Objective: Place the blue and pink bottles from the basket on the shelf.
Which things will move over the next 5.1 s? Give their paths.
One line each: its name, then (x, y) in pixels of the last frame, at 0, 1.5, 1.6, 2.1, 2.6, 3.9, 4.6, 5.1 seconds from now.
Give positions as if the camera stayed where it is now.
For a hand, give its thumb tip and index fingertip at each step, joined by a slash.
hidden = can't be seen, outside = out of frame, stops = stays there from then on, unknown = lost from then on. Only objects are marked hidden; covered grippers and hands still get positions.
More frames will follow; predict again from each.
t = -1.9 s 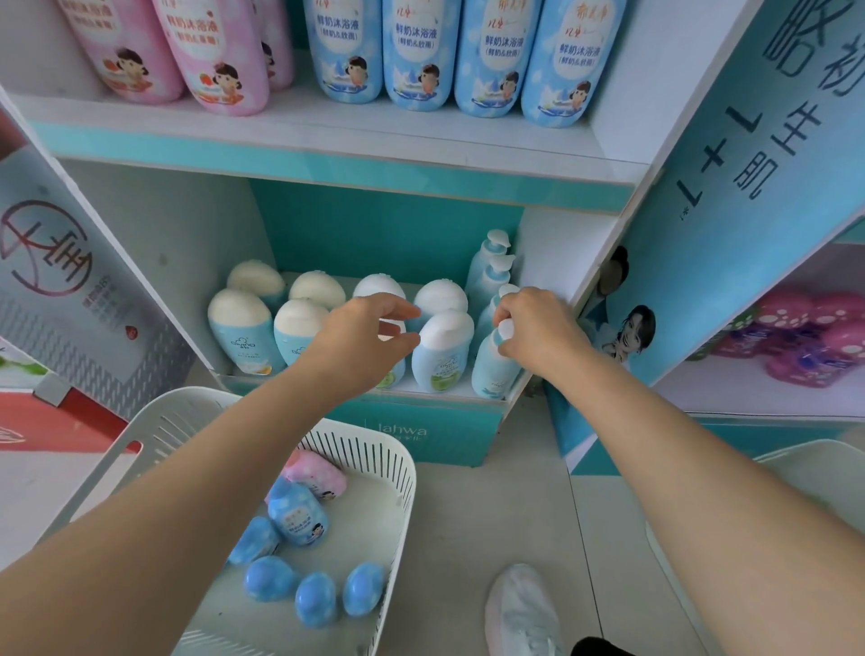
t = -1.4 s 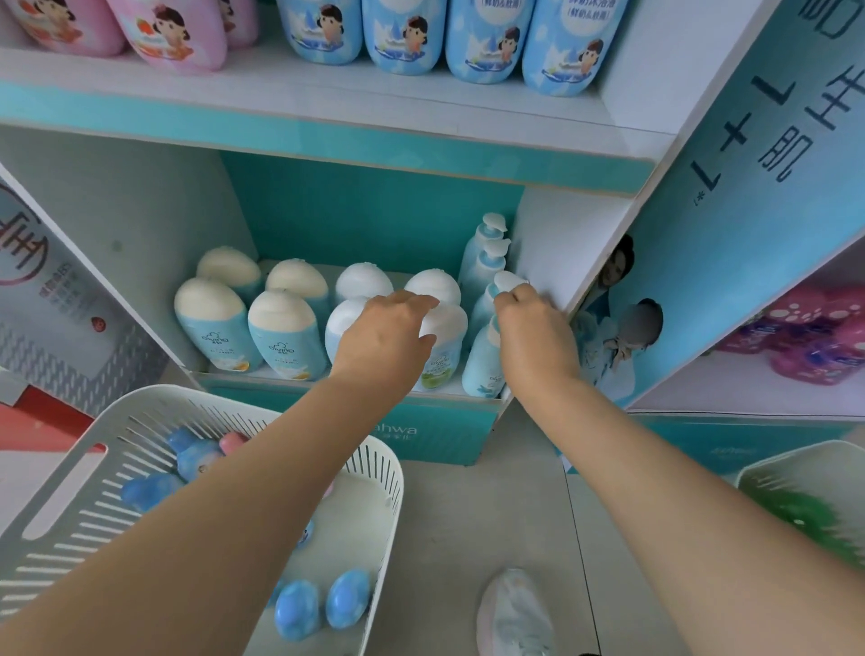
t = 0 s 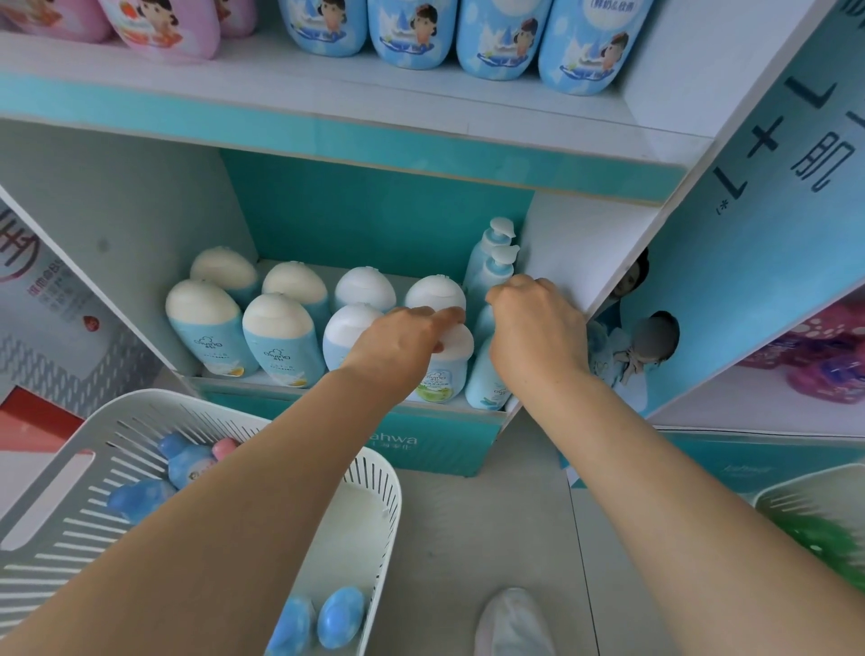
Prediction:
small blue bottle: (282, 528) (282, 528) (282, 528) (282, 528) (277, 529) (112, 481) (120, 459) (103, 412)
small blue bottle: (220, 558) (220, 558) (220, 558) (220, 558) (220, 558) (210, 557) (180, 515) (191, 471)
left hand: (413, 335)/(458, 308) (66, 517)/(82, 488) (67, 508)/(83, 481) (130, 496)/(142, 470) (168, 544)/(189, 509) (107, 508)/(85, 462) (116, 489)/(100, 435) (97, 437)/(37, 355)
right hand: (525, 317)/(496, 298) (211, 487)/(196, 487) (221, 490)/(203, 488) (245, 506)/(226, 493) (254, 496)/(254, 490) (188, 584)/(185, 537) (159, 487)/(172, 468) (197, 385)/(199, 383)

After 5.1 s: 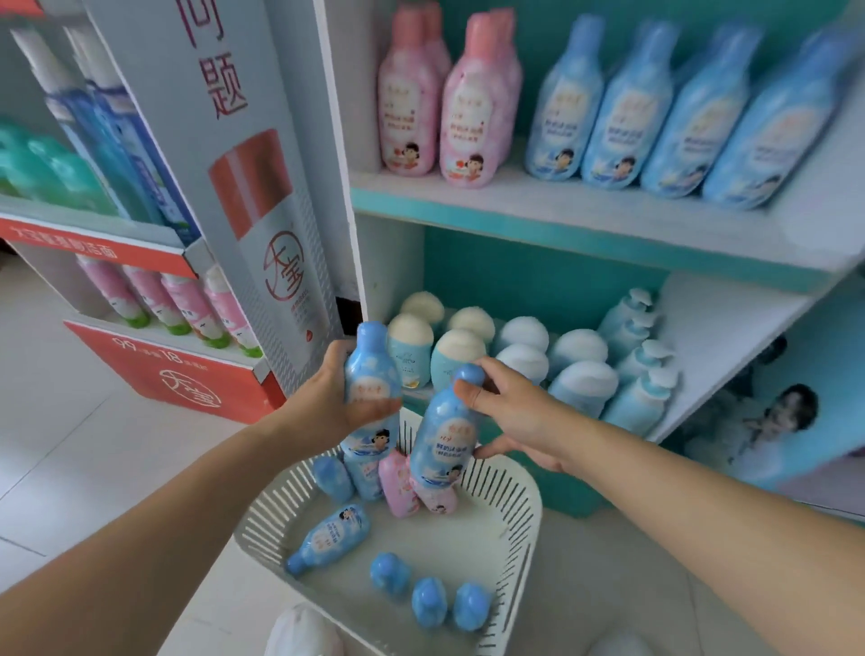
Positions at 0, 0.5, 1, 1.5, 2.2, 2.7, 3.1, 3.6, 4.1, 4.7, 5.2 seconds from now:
small blue bottle: (372, 392) (451, 303) (531, 171) (476, 115) (480, 89) (541, 92) (561, 131) (541, 160) stops
small blue bottle: (446, 433) (609, 357) (773, 207) (617, 96) (553, 134) (586, 74) stops
left hand: (401, 401)/(368, 349) (492, 313)/(440, 230) (579, 189)/(517, 96) (515, 133)/(467, 50) (517, 100)/(476, 17) (579, 98)/(536, 18) (595, 140)/(559, 73) (574, 161)/(534, 99) (502, 204)/(464, 144) (309, 461)/(309, 442) (388, 549)/(392, 512)
right hand: (454, 380)/(454, 379) (644, 274)/(635, 275) (856, 88)/(832, 111) (631, 3)/(652, 32) (548, 62)/(575, 76) (618, 64)/(630, 42) (678, 118)/(680, 89) (673, 141)/(672, 113) (613, 213)/(606, 185) (413, 447)/(414, 425) (414, 577)/(411, 521)

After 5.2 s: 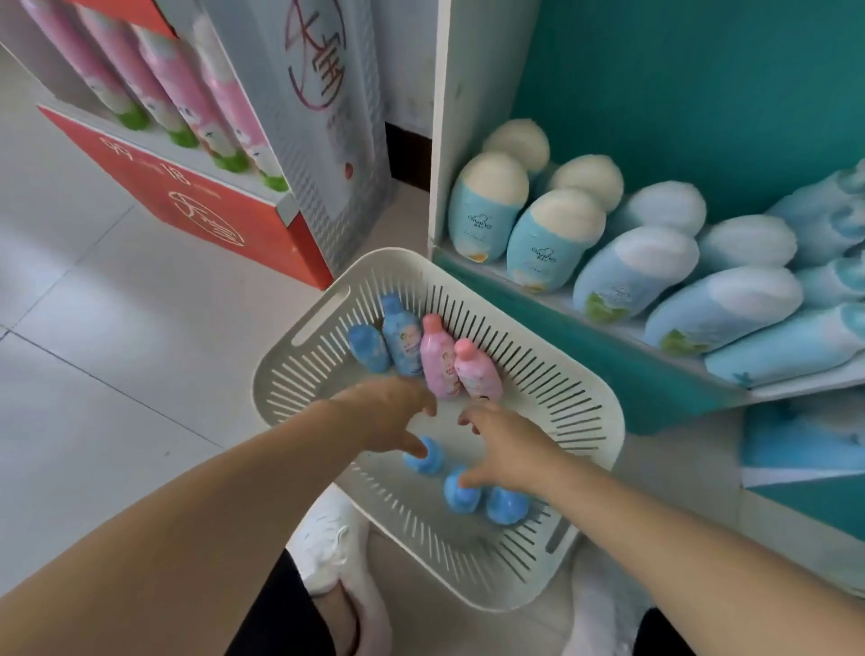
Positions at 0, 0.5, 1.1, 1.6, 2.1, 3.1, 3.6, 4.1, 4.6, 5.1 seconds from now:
small blue bottle: (424, 456) (429, 453) (428, 441) (442, 368) (546, 335) hidden hidden hidden hidden outside
small blue bottle: (462, 491) (461, 489) (469, 472) (504, 415) (719, 437) hidden outside outside outside outside
left hand: (430, 443)/(436, 401) (435, 468)/(445, 428) (432, 427)/(435, 408) (458, 332)/(440, 311) (619, 137)/(522, 147) unknown
right hand: (456, 478)/(457, 415) (460, 501)/(455, 467) (473, 463)/(468, 444) (524, 399)/(520, 370) (836, 383)/(834, 349) unknown

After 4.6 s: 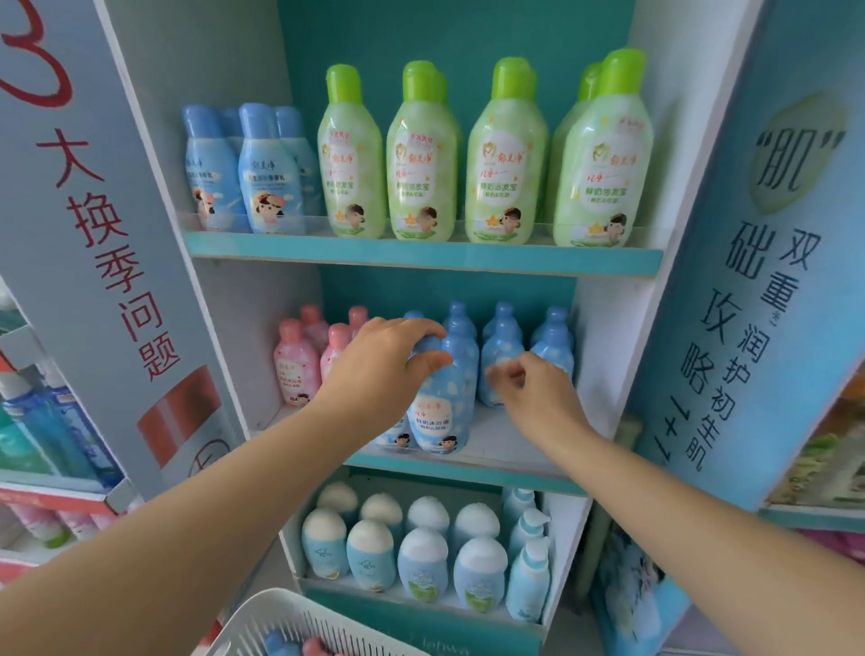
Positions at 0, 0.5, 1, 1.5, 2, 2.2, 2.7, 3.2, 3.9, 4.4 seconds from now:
small blue bottle: (438, 400) (449, 402) (452, 413) (451, 413) (443, 413) stops
left hand: (447, 341)/(445, 320) (468, 357)/(462, 336) (475, 366)/(465, 348) (475, 375)/(469, 336) (384, 481)/(377, 453) (317, 568)/(316, 540) (208, 646)/(214, 617) outside outside outside
right hand: (488, 362)/(497, 378) (510, 398)/(508, 403) (520, 414)/(514, 416) (503, 424)/(500, 426) (466, 466)/(470, 456) (418, 526)/(424, 512) (326, 626)/(339, 607) outside outside/(285, 642) (271, 645)/(280, 640)

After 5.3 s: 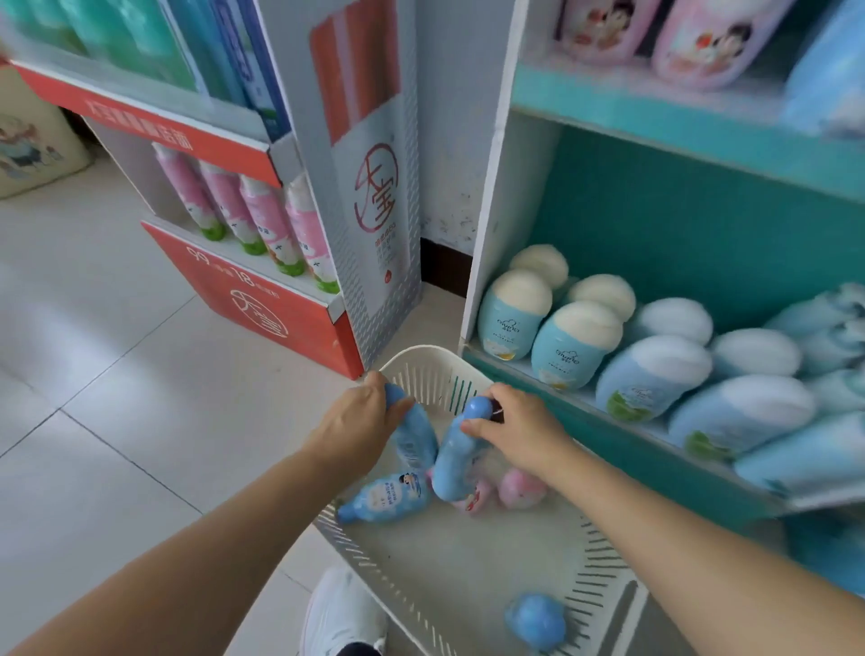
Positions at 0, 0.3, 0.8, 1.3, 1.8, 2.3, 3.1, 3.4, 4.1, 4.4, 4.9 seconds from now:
small blue bottle: (412, 430) (444, 387) (561, 390) (691, 353) outside outside outside outside outside outside outside
small blue bottle: (459, 452) (527, 448) (845, 448) outside hidden outside outside outside stops
left hand: (409, 391)/(385, 392) (419, 316)/(393, 341) (463, 303)/(491, 334) (617, 184)/(675, 211) outside outside outside outside outside outside outside
right hand: (457, 422)/(476, 413) (527, 380)/(571, 393) outside outside unknown

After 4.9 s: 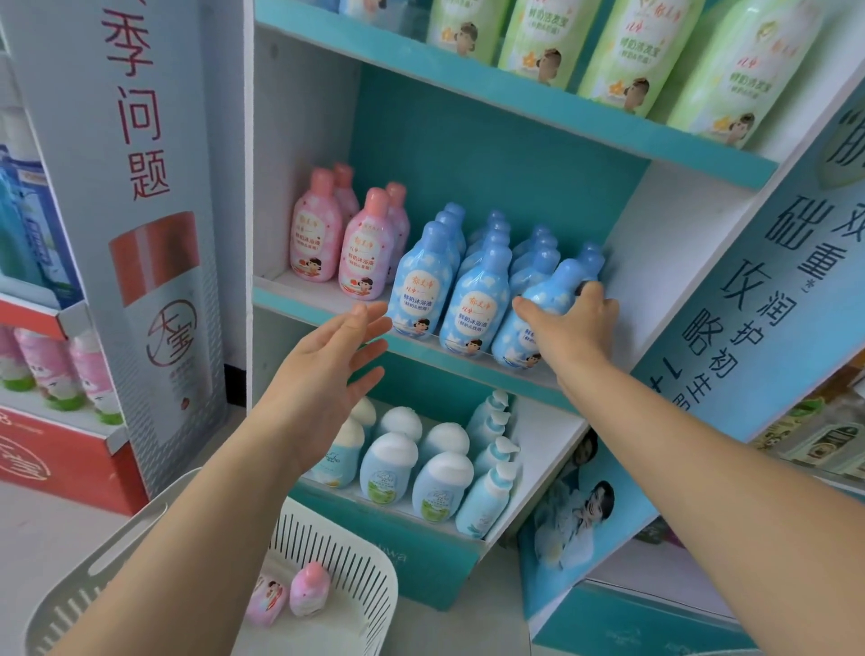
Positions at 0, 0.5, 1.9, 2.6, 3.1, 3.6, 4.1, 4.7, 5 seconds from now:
small blue bottle: outside outside outside (280, 655) (238, 555) (235, 543) (271, 548) (277, 554) (278, 530)
small blue bottle with cartoon label: hidden hidden (176, 610) (176, 610) (176, 610) (176, 610) (184, 627) (199, 620) (210, 603)
left hand: (362, 308)/(388, 304) (355, 317)/(380, 313) (217, 554)/(223, 548) (227, 585)/(234, 575) (242, 603)/(240, 548) (252, 562)/(249, 550) outside/(174, 607) (172, 655)/(192, 595) (188, 636)/(211, 575)
right hand: (517, 293)/(564, 293) (512, 299)/(553, 295) outside/(285, 650) (295, 639)/(290, 631) (251, 544)/(244, 528) (239, 509)/(233, 513) (271, 520)/(269, 517) (279, 525)/(276, 527) (279, 496)/(278, 494)

